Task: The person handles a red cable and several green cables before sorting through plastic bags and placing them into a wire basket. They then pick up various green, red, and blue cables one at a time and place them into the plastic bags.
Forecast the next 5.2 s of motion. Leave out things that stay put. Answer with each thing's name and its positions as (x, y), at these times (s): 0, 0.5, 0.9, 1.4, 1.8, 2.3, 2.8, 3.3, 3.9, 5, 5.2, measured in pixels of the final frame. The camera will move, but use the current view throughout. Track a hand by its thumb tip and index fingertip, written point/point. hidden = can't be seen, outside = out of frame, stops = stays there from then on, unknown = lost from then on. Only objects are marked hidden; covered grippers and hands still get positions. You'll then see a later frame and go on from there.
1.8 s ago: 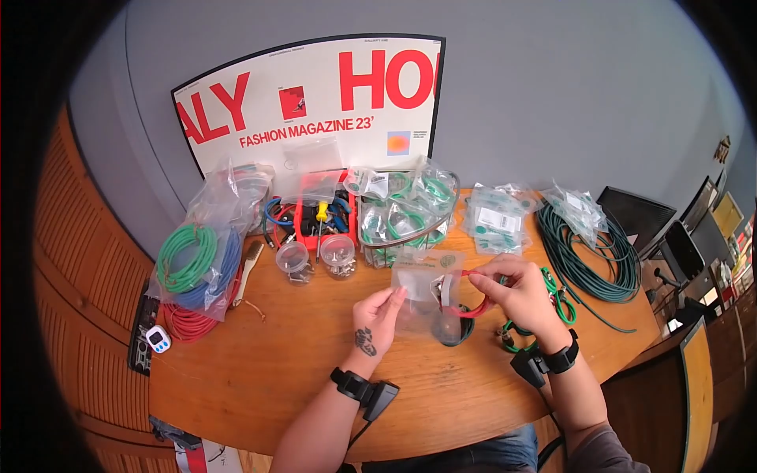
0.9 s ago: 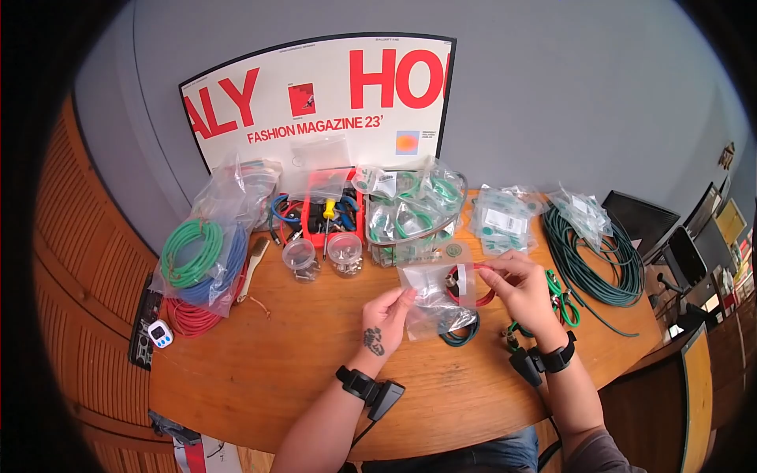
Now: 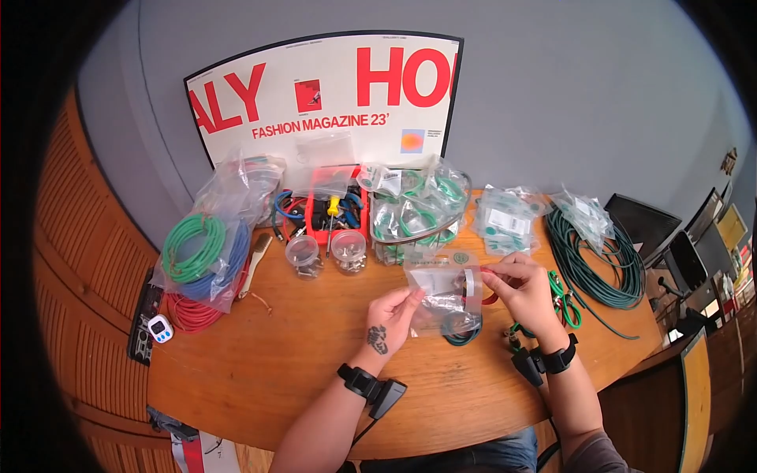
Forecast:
red coiled cable: (474, 286) (456, 291) (454, 283) (462, 292) (461, 282) (463, 293) (449, 286) (427, 297) (454, 292) (458, 303) (443, 189)
clear labelled plastic bag: (444, 293) (428, 285) (423, 279) (429, 292) (426, 285) (431, 298) (429, 284) (421, 286) (450, 288) (459, 289) (442, 176)
left hand: (421, 293)/(427, 291) (417, 288)/(422, 289) (415, 290)/(415, 288) (416, 295)/(412, 292) (418, 294)/(416, 293) (418, 297)/(411, 298) (423, 294)/(422, 290) (426, 298)/(432, 289) (418, 301)/(421, 281) (453, 289)/(445, 278) (437, 179)/(426, 176)
right hand: (486, 277)/(485, 270) (478, 283)/(476, 278) (472, 282)/(471, 279) (478, 279)/(474, 276) (478, 274)/(478, 270) (481, 279)/(476, 275) (472, 284)/(468, 279) (454, 305)/(450, 292) (492, 283)/(494, 258) (500, 285)/(504, 268) (510, 289)/(516, 268)

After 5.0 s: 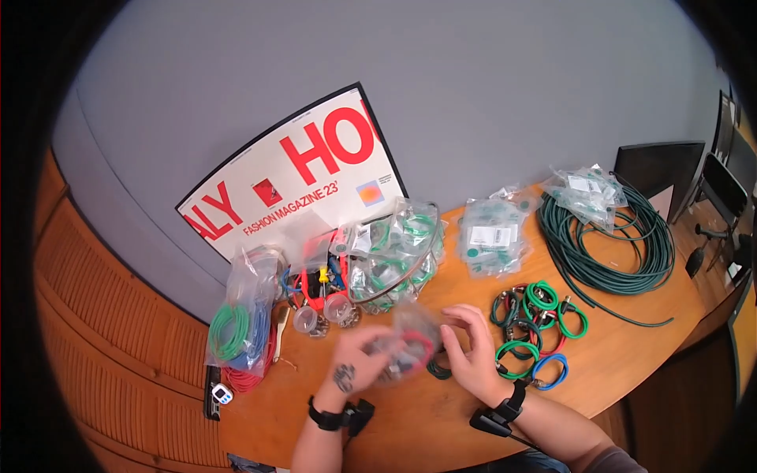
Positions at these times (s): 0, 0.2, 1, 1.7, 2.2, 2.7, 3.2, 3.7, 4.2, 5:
red coiled cable: (409, 352) (386, 245) (413, 245) stops
clear labelled plastic bag: (406, 341) (381, 234) (413, 239) stops
large green cable loop: (572, 320) (572, 320) (572, 320) (572, 317) (569, 314) (463, 354) (431, 349) (389, 367) (418, 371) (386, 365)
clear labelled plastic bag: (491, 238) (491, 238) (491, 238) (490, 238) (463, 243) (425, 316) (425, 313) (470, 331) (463, 313) (456, 331)
left hand: (400, 341)/(395, 332) (376, 239)/(370, 236) (407, 251)/(395, 243) (488, 265)/(485, 257) (467, 241)/(465, 244) (399, 294)/(402, 290) (423, 346)/(417, 331) (374, 364)/(372, 350) (399, 364)/(399, 356) (373, 361)/(369, 350)
right hand: (445, 330)/(444, 315) (454, 333)/(451, 315) (461, 336)/(450, 320) (579, 338)/(581, 328) (594, 318)/(592, 310) (494, 341)/(486, 337) (453, 343)/(445, 338) (475, 322)/(475, 302) (478, 325)/(474, 304) (461, 341)/(454, 323)

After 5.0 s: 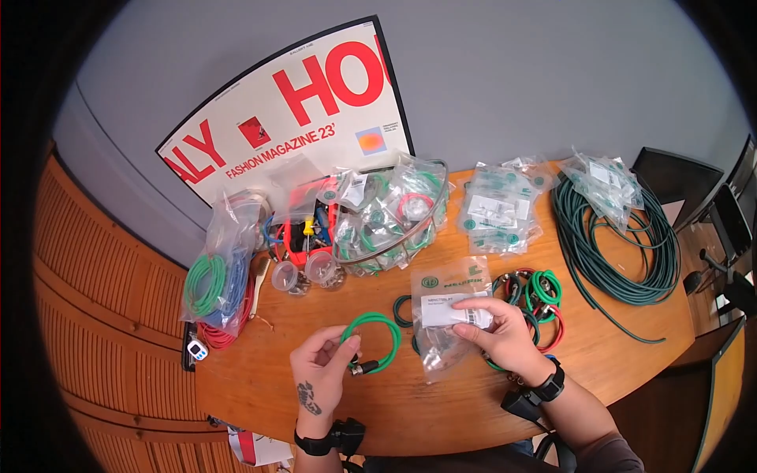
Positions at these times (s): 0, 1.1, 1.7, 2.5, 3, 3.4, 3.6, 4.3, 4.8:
large green cable loop: (370, 343) (362, 387) (386, 401) (401, 386) (402, 367) (414, 360) (418, 359) (413, 367) (418, 367)
clear labelled plastic bag: (452, 315) (368, 391) (384, 398) (389, 373) (384, 362) (399, 351) (403, 351) (397, 356) (397, 351)
left hand: (356, 341)/(352, 328) (358, 383)/(354, 375) (385, 389)/(384, 382) (383, 380)/(383, 374) (379, 370)/(379, 365) (385, 373)/(382, 363) (391, 375)/(386, 364) (390, 375)/(383, 365) (381, 373)/(374, 370)
right hand: (457, 329)/(452, 309) (409, 402)/(395, 395) (435, 384)/(426, 357) (423, 355)/(400, 349) (411, 363)/(389, 365) (427, 357)/(401, 353) (431, 355)/(404, 351) (427, 367)/(400, 365) (431, 360)/(410, 354)

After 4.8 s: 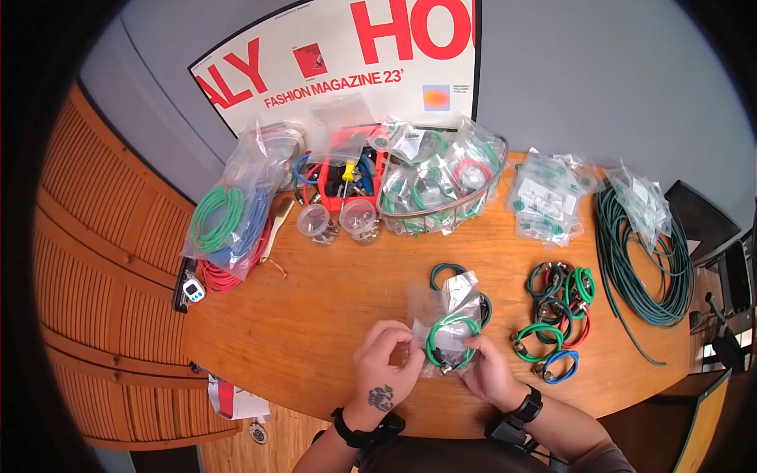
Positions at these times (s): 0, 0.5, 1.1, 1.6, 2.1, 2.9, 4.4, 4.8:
large green cable loop: (453, 343) (443, 339) (418, 353) (431, 331) (434, 353) (439, 346) (469, 348) (484, 341)
clear labelled plastic bag: (445, 323) (439, 326) (416, 355) (445, 336) (440, 346) (441, 336) (484, 327) (504, 315)
left hand: (416, 345)/(411, 340) (419, 349)/(417, 347) (391, 348)/(384, 346) (382, 346)/(381, 348) (422, 339)/(423, 326) (423, 313)/(421, 312) (478, 345)/(480, 320) (483, 338)/(482, 320)
right hand: (467, 338)/(443, 328) (455, 339)/(435, 324) (424, 354)/(429, 382) (450, 335)/(444, 347) (481, 291)/(449, 303) (464, 324)/(460, 313) (491, 342)/(495, 324) (498, 337)/(499, 314)

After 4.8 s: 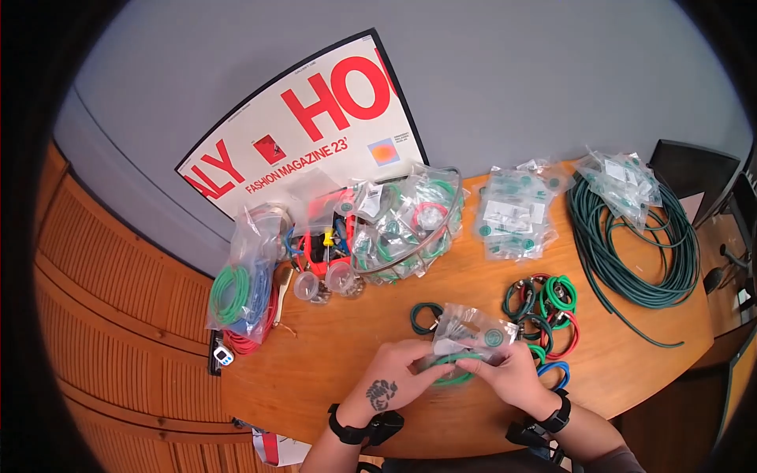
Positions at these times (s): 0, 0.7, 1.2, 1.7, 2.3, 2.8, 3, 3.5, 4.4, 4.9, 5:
large green cable loop: (453, 369) (425, 356) (371, 223) (391, 232) stops
clear labelled plastic bag: (467, 343) (434, 336) (371, 212) (387, 220) stops
small green cable coil: (561, 293) (561, 293) (561, 293) (561, 293) (559, 292) (561, 293) (578, 276) (600, 272) (465, 349) (446, 364) (447, 367)
clear labelled plastic bag: (511, 218) (511, 218) (511, 218) (511, 218) (511, 218) (511, 218) (510, 213) (457, 263) (423, 359) stops
left hand: (446, 368)/(446, 351) (420, 343)/(416, 333) (362, 213)/(356, 222) (372, 222)/(363, 204) (407, 289)/(408, 282) (483, 292)/(487, 276) (502, 245)/(509, 226) (453, 269)/(454, 263) (413, 353)/(421, 348) stops
right hand: (460, 365)/(461, 343) (475, 348)/(463, 330) (478, 356)/(467, 337) (477, 360)/(465, 342) (566, 307)/(571, 288) (571, 317)/(575, 303) (582, 298)/(586, 288) (601, 289)/(598, 272) (452, 354)/(437, 345) (426, 364)/(417, 356) (429, 365)/(422, 357)

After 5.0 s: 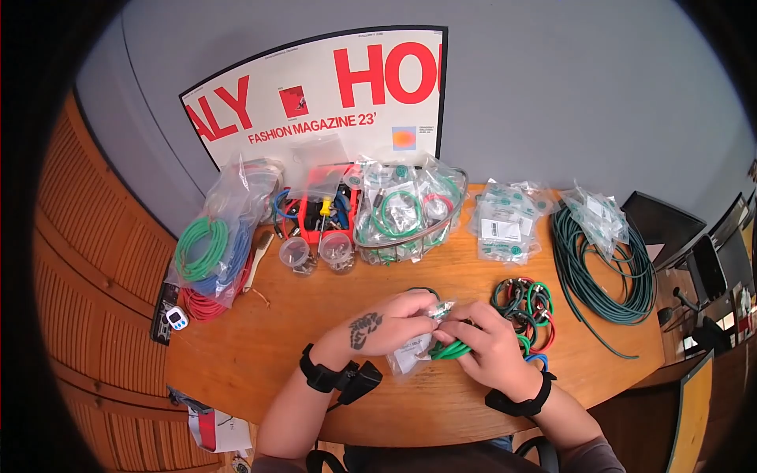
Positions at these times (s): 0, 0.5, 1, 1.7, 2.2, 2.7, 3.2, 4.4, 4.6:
small green cable coil: (450, 348) (435, 341) (437, 347) (442, 345) (441, 334) (450, 333) (432, 338) hidden hidden
clear labelled plastic bag: (419, 338) (427, 327) (444, 320) (450, 338) (457, 320) (465, 303) (448, 305) (446, 180) (444, 181)
left hand: (431, 323)/(435, 324) (434, 324)/(431, 320) (447, 323)/(436, 319) (452, 321)/(451, 317) (462, 304)/(461, 303) (427, 275)/(432, 262) (429, 317)/(426, 310) (451, 171)/(456, 160) (456, 202)/(458, 196)
right hand: (447, 339)/(445, 328) (459, 348)/(450, 331) (465, 353)/(447, 335) (473, 352)/(464, 336) (478, 339)/(489, 301) (464, 328)/(455, 304) (449, 341)/(440, 313) (577, 305)/(579, 289) (554, 270)/(551, 259)

